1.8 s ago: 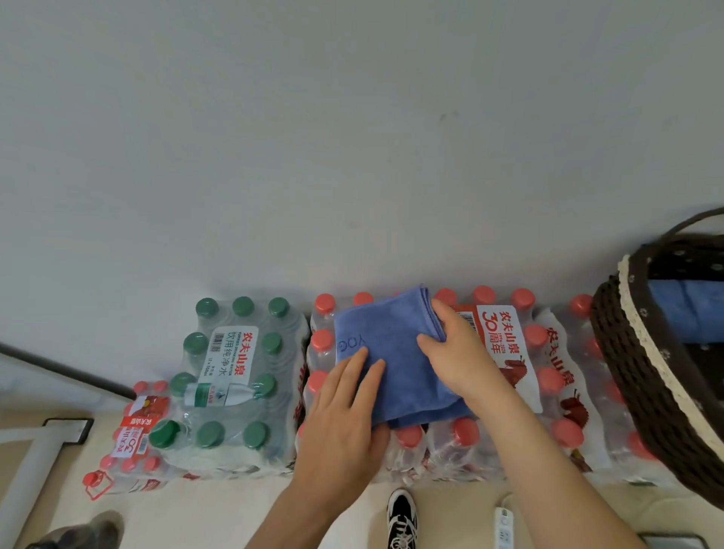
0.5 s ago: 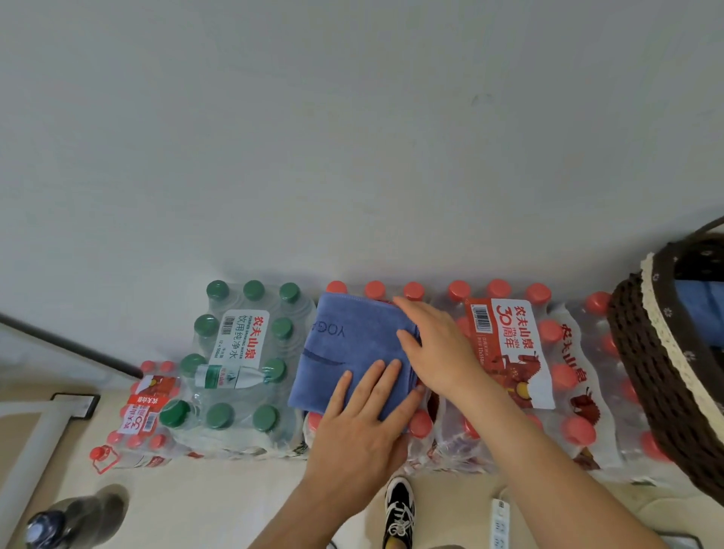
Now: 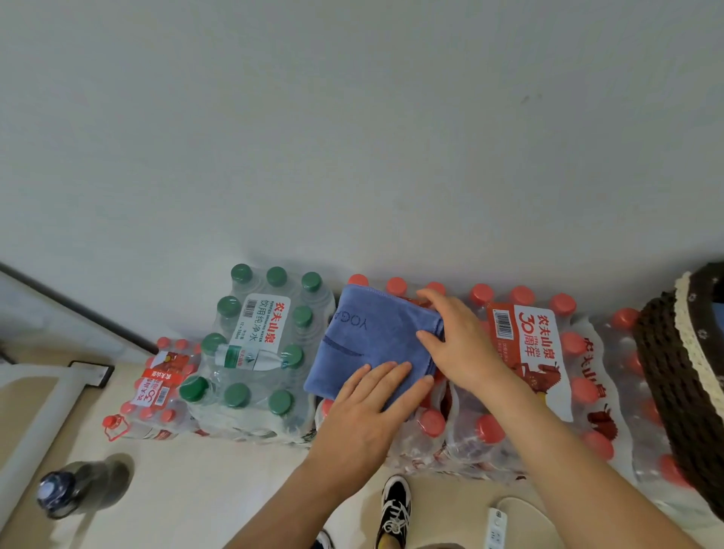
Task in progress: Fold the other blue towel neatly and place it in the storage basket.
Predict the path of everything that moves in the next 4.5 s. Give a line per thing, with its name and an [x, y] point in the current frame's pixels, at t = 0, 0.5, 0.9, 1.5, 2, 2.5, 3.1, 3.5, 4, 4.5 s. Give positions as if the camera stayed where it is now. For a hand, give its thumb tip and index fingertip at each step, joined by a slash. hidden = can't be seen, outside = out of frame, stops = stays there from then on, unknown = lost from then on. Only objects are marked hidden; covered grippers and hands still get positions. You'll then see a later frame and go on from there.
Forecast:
blue towel: [371, 345] [402, 372] [389, 370] [393, 358] [397, 357] [403, 323] [417, 340] [420, 345] [421, 353] [410, 356]
left hand: [388, 415]/[422, 377] [373, 367]/[387, 349] [359, 309]/[364, 284] [416, 391]/[409, 350] [371, 323]/[361, 281] [353, 308]/[369, 292] [392, 329]/[400, 322] [392, 360]/[408, 343] [372, 389]/[389, 378] [381, 401]/[392, 383]
right hand: [421, 331]/[417, 294] [411, 389]/[407, 371] [416, 334]/[422, 342] [419, 335]/[423, 321] [426, 321]/[408, 307] [393, 377]/[387, 352] [428, 327]/[413, 314] [428, 319]/[429, 300] [448, 344]/[449, 334] [440, 354]/[441, 344]

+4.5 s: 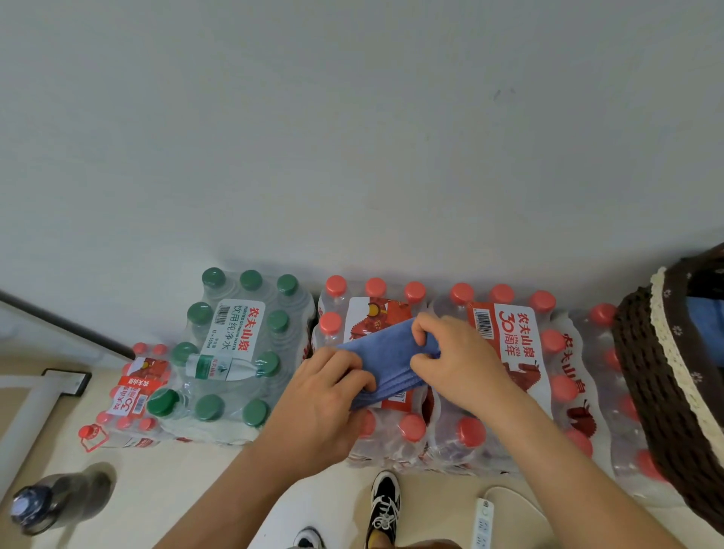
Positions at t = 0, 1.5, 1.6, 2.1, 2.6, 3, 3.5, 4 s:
blue towel: [389, 360] [371, 387] [359, 396] [545, 439] outside outside outside outside
left hand: [360, 409]/[371, 389] [351, 353]/[335, 362] [340, 355]/[332, 370] [515, 394]/[503, 381] outside outside outside outside
right hand: [420, 357]/[420, 347] [401, 342]/[412, 356] [399, 347]/[402, 367] [680, 387]/[646, 411] outside outside outside outside

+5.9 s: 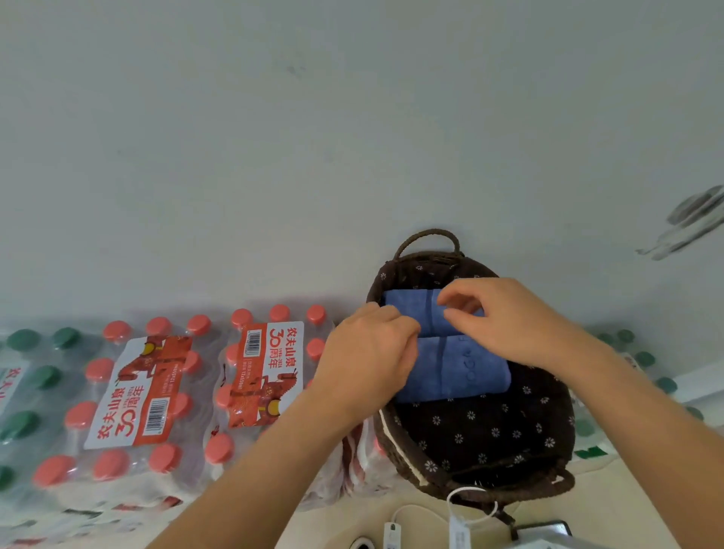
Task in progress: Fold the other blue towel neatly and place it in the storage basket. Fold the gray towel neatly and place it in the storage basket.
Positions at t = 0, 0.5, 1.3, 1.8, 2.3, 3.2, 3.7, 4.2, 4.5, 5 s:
left hand: [404, 336]/[401, 349] [187, 396]/[208, 389] unknown
right hand: [443, 310]/[430, 306] [240, 346]/[237, 345] outside outside unknown

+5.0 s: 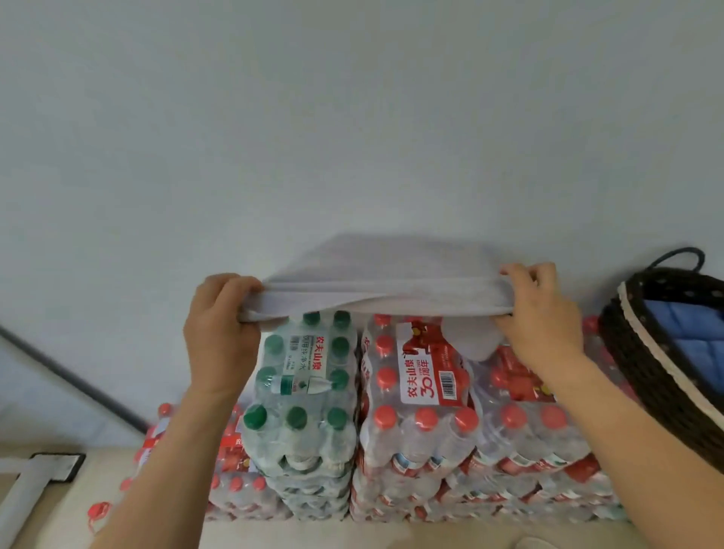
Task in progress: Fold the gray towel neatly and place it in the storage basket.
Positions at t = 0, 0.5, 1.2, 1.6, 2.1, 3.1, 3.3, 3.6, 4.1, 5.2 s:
gray towel: [379, 283] [361, 361] [395, 378] [415, 371] [463, 356] [479, 349] [472, 355] [472, 355] [439, 374] [430, 377]
left hand: [247, 324]/[260, 302] [236, 406]/[253, 402] [387, 377]/[407, 387] [503, 370]/[513, 355] [522, 294]/[525, 282] [568, 318]/[576, 305] [547, 358]/[550, 353] [439, 378]/[432, 363] [272, 396]/[246, 388] [264, 409]/[237, 396]
right hand: [501, 321]/[505, 280] [496, 415]/[490, 412] [518, 380]/[521, 380] [539, 383]/[550, 386] [570, 355]/[570, 355] [610, 423]/[614, 415] [608, 416]/[608, 391] [541, 384]/[524, 371] [424, 453]/[420, 393] [475, 471]/[467, 417]

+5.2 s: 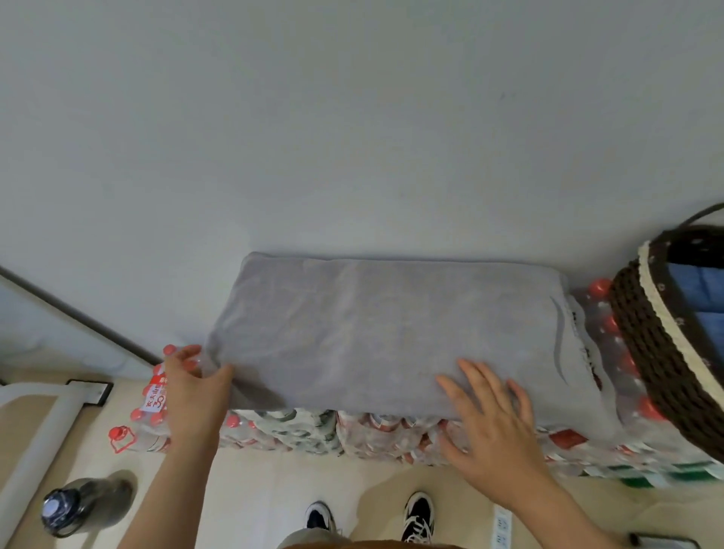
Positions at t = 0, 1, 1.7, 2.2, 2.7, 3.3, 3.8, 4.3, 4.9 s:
gray towel: [402, 337] [501, 338] [539, 341] [569, 371] [585, 354] [536, 264] [492, 260] [482, 319] [477, 345]
left hand: [228, 360]/[201, 346] [540, 389]/[570, 374] [618, 320]/[643, 320] [640, 277]/[671, 271] [639, 228]/[677, 217] [483, 38]/[505, 35] [361, 142]/[368, 139] [392, 329]/[391, 342] [386, 391]/[389, 372]
right hand: [442, 434]/[440, 380] [606, 412]/[608, 398] [630, 328]/[620, 310] [623, 289]/[604, 271] [644, 249]/[619, 227] [643, 235]/[639, 257] [636, 163]/[633, 156] [575, 369]/[580, 367] [575, 428]/[585, 390]

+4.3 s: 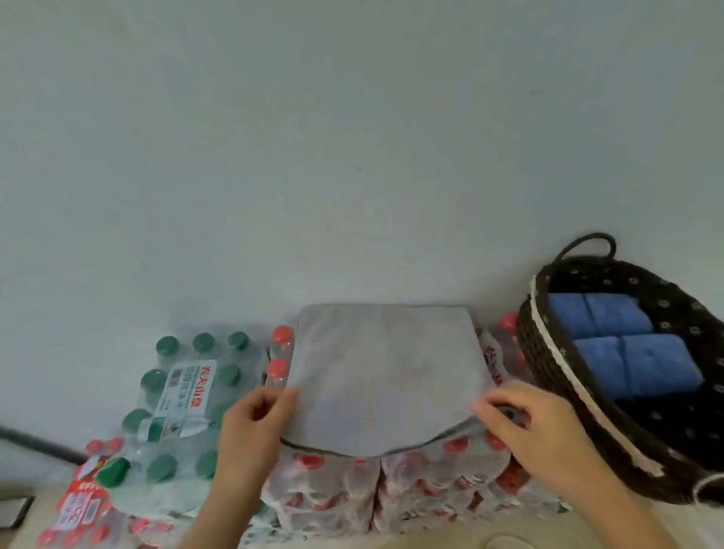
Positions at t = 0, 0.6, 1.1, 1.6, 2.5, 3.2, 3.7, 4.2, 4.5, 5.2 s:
gray towel: [385, 377] [393, 403] [383, 430] [382, 414] [380, 412] [379, 407] [381, 416] [392, 415] [395, 419] [422, 399]
left hand: [296, 401]/[292, 417] [298, 472]/[297, 450] [289, 517]/[300, 490] [266, 457]/[270, 458] [300, 335]/[300, 324] [287, 333]/[302, 319] [376, 362]/[388, 335] [385, 335]/[393, 319] [393, 330]/[392, 317] [386, 350]/[354, 360]
right hand: [474, 419]/[474, 418] [497, 480]/[499, 435] [477, 500]/[466, 480] [481, 482]/[488, 453] [459, 337]/[458, 338] [452, 318]/[450, 317] [392, 331]/[379, 324] [401, 325]/[382, 313] [408, 329]/[388, 315] [469, 309]/[452, 298]

